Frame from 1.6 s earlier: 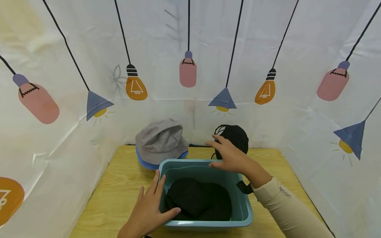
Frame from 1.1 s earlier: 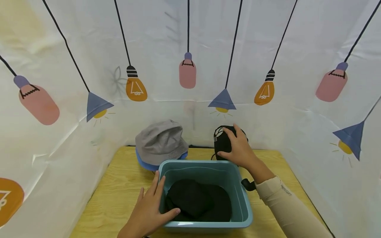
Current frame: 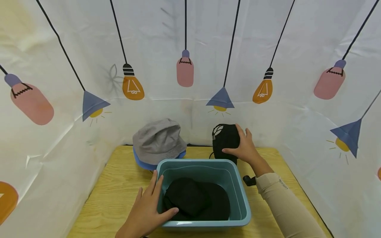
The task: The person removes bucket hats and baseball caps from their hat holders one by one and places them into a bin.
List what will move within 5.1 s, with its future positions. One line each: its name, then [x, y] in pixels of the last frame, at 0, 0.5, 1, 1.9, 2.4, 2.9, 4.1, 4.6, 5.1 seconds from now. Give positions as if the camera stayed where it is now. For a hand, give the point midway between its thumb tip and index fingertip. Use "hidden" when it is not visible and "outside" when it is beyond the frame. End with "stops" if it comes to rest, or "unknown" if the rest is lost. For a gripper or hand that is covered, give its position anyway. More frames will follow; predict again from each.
black baseball cap with white logo: [228, 141] [229, 142] [231, 143] [235, 144] [237, 144] [239, 141] [244, 135] stops
right hand: [231, 137] [234, 139] [237, 142] [243, 139] [247, 136] [250, 132] [258, 127] [260, 125] [259, 124]

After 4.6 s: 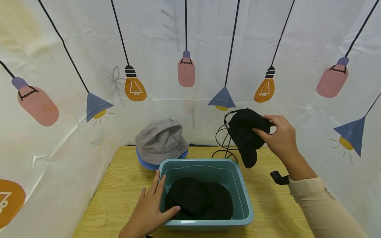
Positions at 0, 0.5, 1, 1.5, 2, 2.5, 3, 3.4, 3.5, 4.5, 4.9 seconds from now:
black baseball cap with white logo: [246, 133] [246, 133] [242, 138] [236, 148] [228, 157] [219, 164] [210, 171] [203, 174] [202, 176] [197, 191] [197, 196]
right hand: [262, 125] [260, 123] [253, 126] [243, 132] [232, 140] [219, 150] [207, 158] [200, 164] [199, 165] [189, 188] [188, 195]

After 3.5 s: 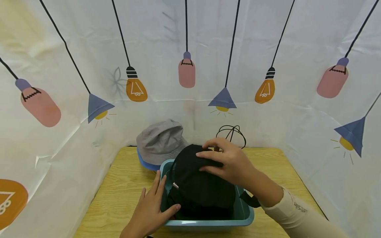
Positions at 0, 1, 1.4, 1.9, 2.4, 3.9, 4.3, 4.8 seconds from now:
black baseball cap with white logo: [202, 176] [197, 191] [198, 196] [199, 196] [199, 197] [199, 200] stops
right hand: [199, 165] [189, 188] [189, 195] [190, 199] [192, 204] [183, 215] [182, 208] [183, 216]

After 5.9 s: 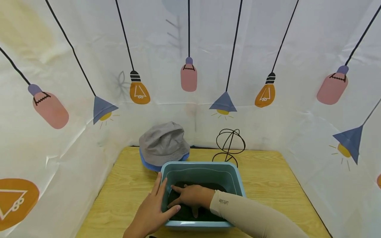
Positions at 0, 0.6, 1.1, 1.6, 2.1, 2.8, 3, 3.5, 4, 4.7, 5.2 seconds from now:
left hand: [172, 192] [172, 192] [172, 192] [173, 190] [172, 190] [172, 190] [172, 190] [172, 190] [172, 179] [161, 152] [165, 141]
right hand: [180, 216] [180, 216] [183, 202] [212, 189] [235, 181] [228, 187] [228, 189] [232, 186] unknown

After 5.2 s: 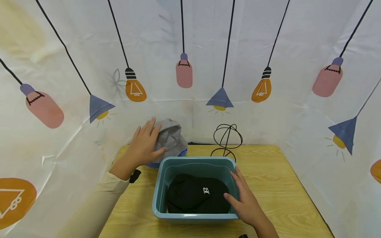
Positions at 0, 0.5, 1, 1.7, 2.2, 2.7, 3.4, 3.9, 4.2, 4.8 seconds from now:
grey bucket hat: [164, 140] [164, 140] [164, 140] [164, 141] [165, 141] [166, 138] [167, 130] [168, 124] [173, 124] [182, 133]
left hand: [162, 138] [169, 132] [174, 128] [171, 131] [169, 127] [166, 121] [161, 110] [158, 104] [163, 104] [172, 112]

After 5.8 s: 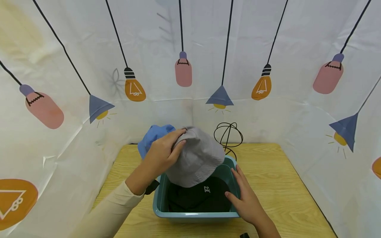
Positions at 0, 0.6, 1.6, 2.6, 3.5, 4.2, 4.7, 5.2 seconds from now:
grey bucket hat: [194, 157] [199, 172] [201, 186] [202, 189] stops
left hand: [186, 137] [195, 156] [202, 173] [208, 180] [211, 200] [211, 202] [213, 200] [206, 190]

